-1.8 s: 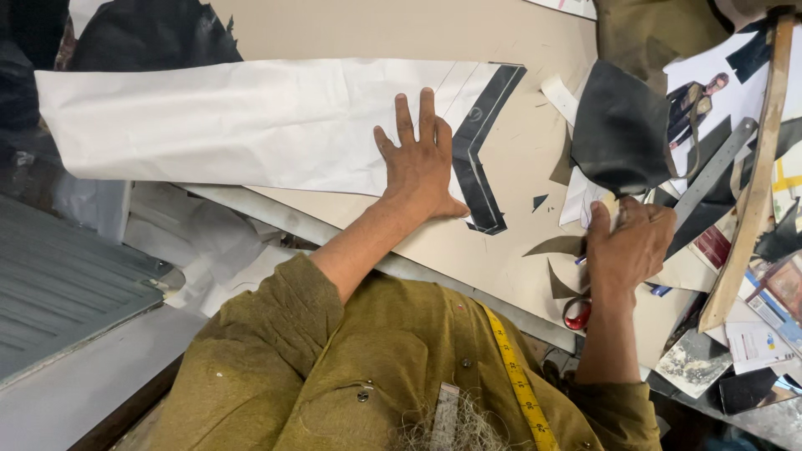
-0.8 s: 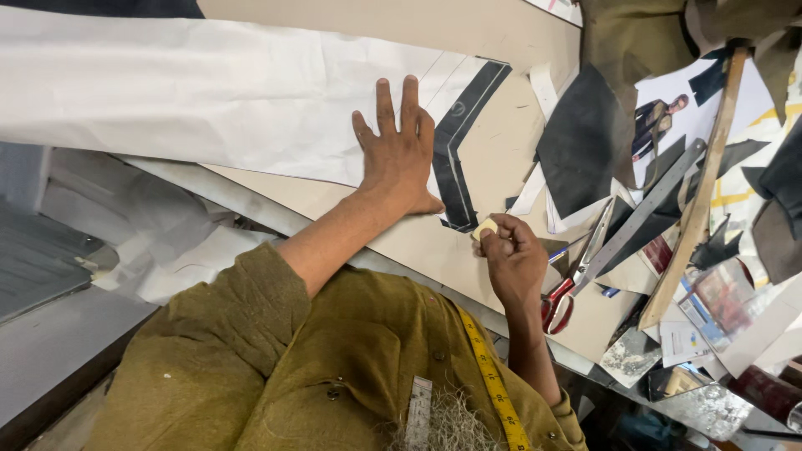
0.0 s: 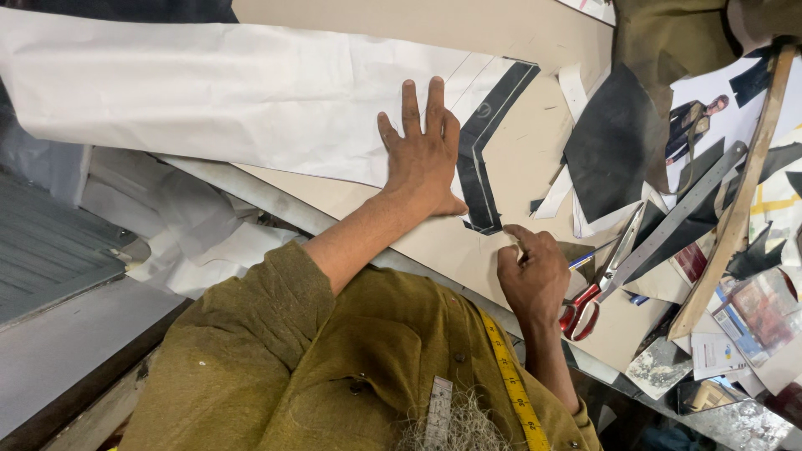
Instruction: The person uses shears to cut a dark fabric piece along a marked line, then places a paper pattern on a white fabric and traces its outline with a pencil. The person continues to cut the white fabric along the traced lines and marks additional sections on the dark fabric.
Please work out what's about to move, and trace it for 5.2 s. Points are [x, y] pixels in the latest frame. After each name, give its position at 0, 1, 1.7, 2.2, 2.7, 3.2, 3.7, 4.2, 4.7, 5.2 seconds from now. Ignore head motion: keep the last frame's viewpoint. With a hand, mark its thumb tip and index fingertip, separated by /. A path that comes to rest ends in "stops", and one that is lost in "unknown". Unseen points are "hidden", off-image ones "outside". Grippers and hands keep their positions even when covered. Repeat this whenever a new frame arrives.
white paper sleeve pattern: [244, 98] [244, 98] [244, 98] [244, 98] [244, 98] [244, 98] [325, 134] [394, 135] [393, 171] [385, 162]
red-handled shears: [604, 281] [604, 281] [627, 307] [438, 311] [425, 295] [428, 289] [510, 303] stops
pale yellow tailor's chalk: [515, 248] [536, 245] [536, 285] stops
left hand: [460, 212]/[439, 111] [461, 212]/[442, 113] [468, 222]/[447, 130] [460, 239]/[448, 135] [457, 241]/[444, 138] [455, 240]/[445, 137] [455, 198]/[453, 135] [434, 181]/[467, 142] [431, 177]/[463, 104] [439, 156]/[448, 113]
right hand: [512, 252]/[505, 232] [538, 257]/[549, 242] [565, 338]/[554, 344] [442, 348]/[400, 359] [422, 309]/[386, 322] [422, 306]/[384, 317] [451, 282]/[491, 277] [453, 248]/[477, 250] [455, 252]/[469, 254] [457, 251]/[462, 256]

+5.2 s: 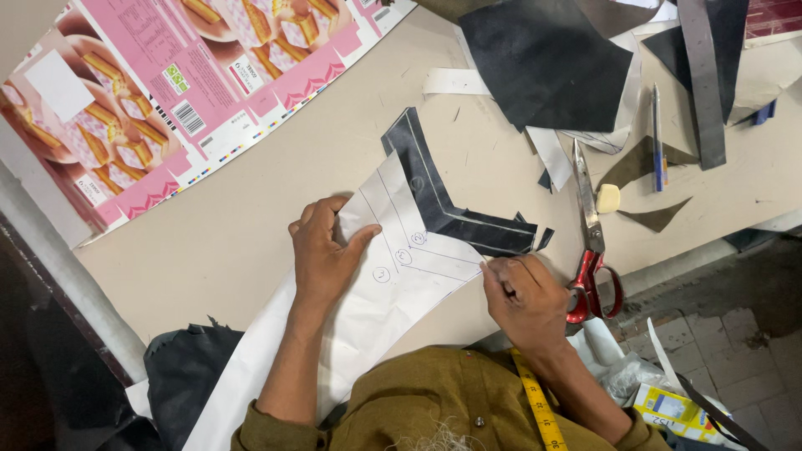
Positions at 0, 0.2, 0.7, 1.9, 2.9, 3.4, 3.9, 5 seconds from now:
white paper sleeve pattern: [332, 332] [329, 332] [331, 330] [345, 280] [350, 275] [350, 280] [350, 278] [324, 270]
left hand: [383, 233]/[352, 202] [378, 229]/[349, 205] [378, 224]/[345, 205] [387, 215]/[349, 182] [394, 225]/[390, 169] [379, 231]/[381, 167] [381, 229]/[381, 165] [459, 248]/[385, 162]
right hand: [484, 266]/[492, 266] [486, 264]/[494, 265] [489, 258]/[495, 263] [485, 279]/[519, 244] [493, 285]/[524, 247] [488, 290]/[521, 253] [488, 290]/[520, 252] [517, 237]/[528, 244]

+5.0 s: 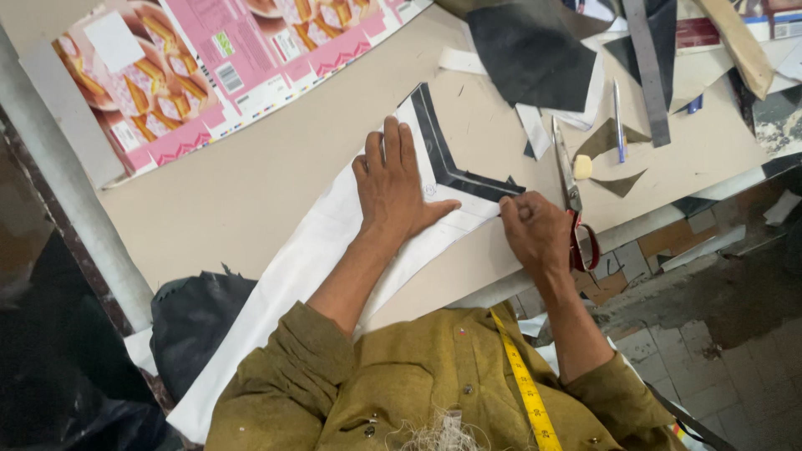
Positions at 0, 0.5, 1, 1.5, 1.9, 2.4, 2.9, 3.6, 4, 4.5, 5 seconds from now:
white paper sleeve pattern: [320, 263] [331, 285] [331, 285] [331, 285] [331, 285] [301, 279] [315, 267] [233, 260] [193, 259] stops
red-handled shears: [573, 200] [573, 200] [573, 200] [573, 200] [573, 200] [573, 200] [541, 187] [591, 191] [565, 211] stops
pale yellow tailor's chalk: [583, 167] [583, 167] [583, 167] [572, 160] [580, 152] [562, 172] [557, 160] stops
left hand: [455, 208]/[399, 125] [466, 211]/[395, 135] [485, 212]/[396, 132] [480, 211]/[395, 127] [479, 205]/[388, 121] [447, 190]/[370, 131] [309, 222]/[274, 211] [194, 196]/[140, 185] [357, 201]/[347, 182] [375, 160]/[355, 127] [369, 147]/[345, 120]
right hand: [503, 200]/[511, 212] [505, 207]/[518, 215] [498, 206]/[513, 210] [577, 158]/[591, 144] [585, 144]/[591, 129] [567, 193]/[561, 175] [546, 234]/[547, 220] [571, 252]/[604, 240] [581, 208]/[589, 198] [591, 142]/[594, 124] [597, 138]/[608, 123]

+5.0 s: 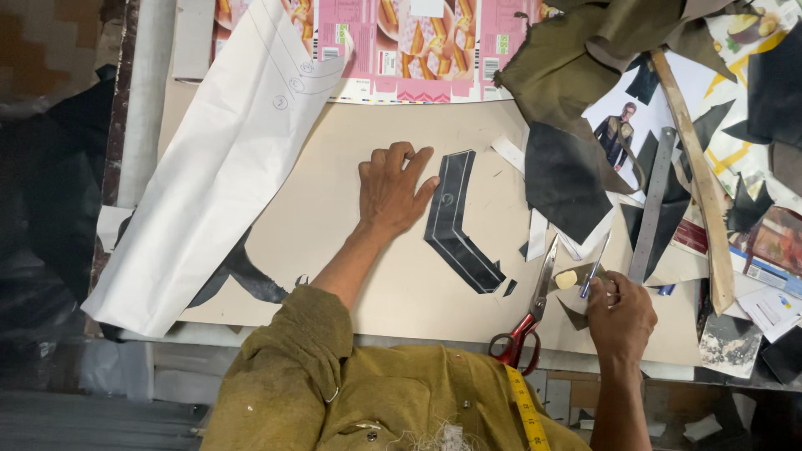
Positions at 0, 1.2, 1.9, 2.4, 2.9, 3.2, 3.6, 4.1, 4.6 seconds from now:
white paper sleeve pattern: [215, 173] [215, 173] [215, 173] [215, 173] [215, 173] [215, 173] [215, 173] [276, 172] [230, 187]
black chevron fabric piece with chalk lines: [445, 232] [445, 232] [445, 232] [445, 232] [488, 251] [629, 315] [796, 239] hidden hidden
pale yellow tailor's chalk: [565, 279] [477, 229] [481, 231] [532, 240] [559, 265] [577, 282] [595, 298] stops
left hand: [437, 186]/[432, 155] [446, 218]/[459, 179] [451, 222]/[462, 178] [456, 215]/[458, 168] [498, 210]/[501, 200] [601, 269]/[604, 250] [505, 277]/[505, 259] [384, 161]/[354, 122] [350, 200]/[369, 176]
right hand: [598, 283]/[609, 278] [474, 230]/[482, 217] [473, 233]/[479, 220] [525, 240]/[524, 228] [617, 316]/[659, 297] [648, 306]/[640, 299] outside unknown

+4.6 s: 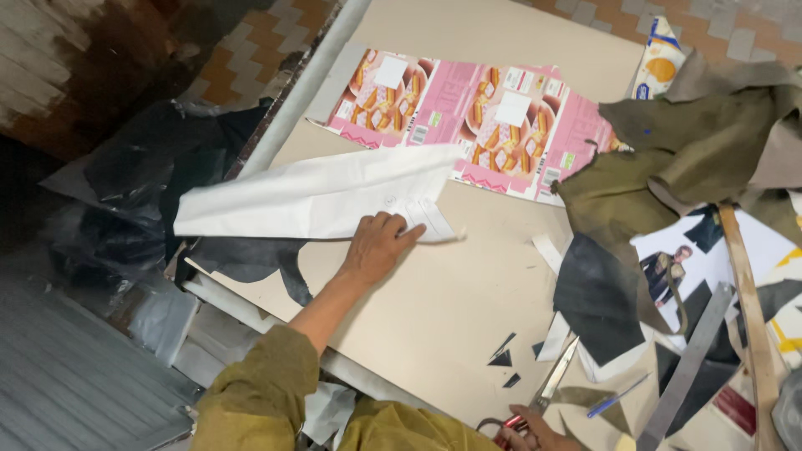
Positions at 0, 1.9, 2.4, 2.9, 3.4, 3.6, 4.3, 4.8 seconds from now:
black chevron fabric piece with chalk lines: hidden [693, 319] [479, 259] [473, 261] [457, 270] [454, 269] [458, 276] [458, 276]
left hand: [400, 241]/[422, 228] [400, 296]/[411, 288] [395, 294]/[405, 288] [397, 294]/[408, 289] [403, 298]/[413, 294] [404, 299]/[413, 293] [407, 307]/[416, 301] [406, 306]/[415, 300]
right hand: [509, 429]/[528, 405] [646, 322]/[652, 320] [471, 295]/[474, 290] [481, 280]/[491, 291] [466, 287]/[476, 293] [463, 284]/[476, 291] [652, 411]/[661, 412] [586, 384]/[590, 377]

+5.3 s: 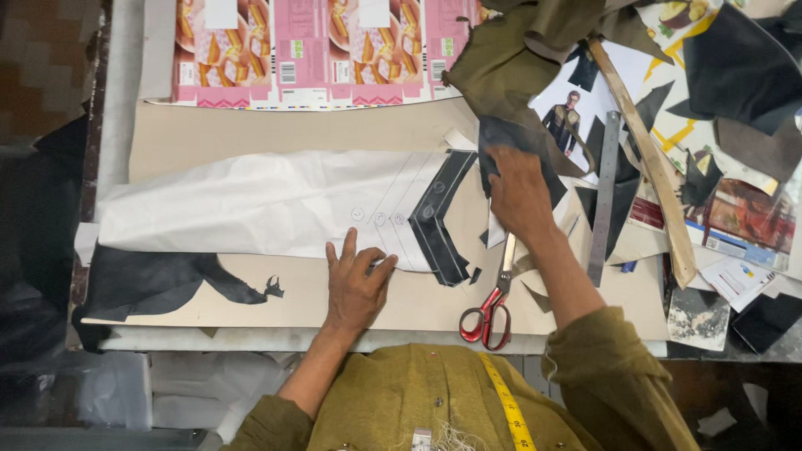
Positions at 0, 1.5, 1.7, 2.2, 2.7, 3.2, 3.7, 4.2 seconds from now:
blue pen: [570, 228] [570, 228] [570, 228] [570, 228] [570, 228] [563, 254] [463, 249] [437, 260]
white chevron paper strip: [461, 142] [445, 191] [431, 203] [416, 214] stops
left hand: [392, 269]/[398, 260] [466, 165]/[450, 166] [467, 165]/[421, 156] [401, 243]/[407, 208] [397, 242]/[406, 217] [409, 252]/[412, 220] [411, 260]/[411, 217] [414, 258]/[409, 213]
right hand: [492, 183]/[488, 154] [472, 229]/[479, 228] [451, 242]/[459, 243] [440, 260]/[445, 264] [434, 266]/[439, 271] [576, 267]/[572, 252] [450, 252]/[451, 252] [423, 253]/[424, 247]

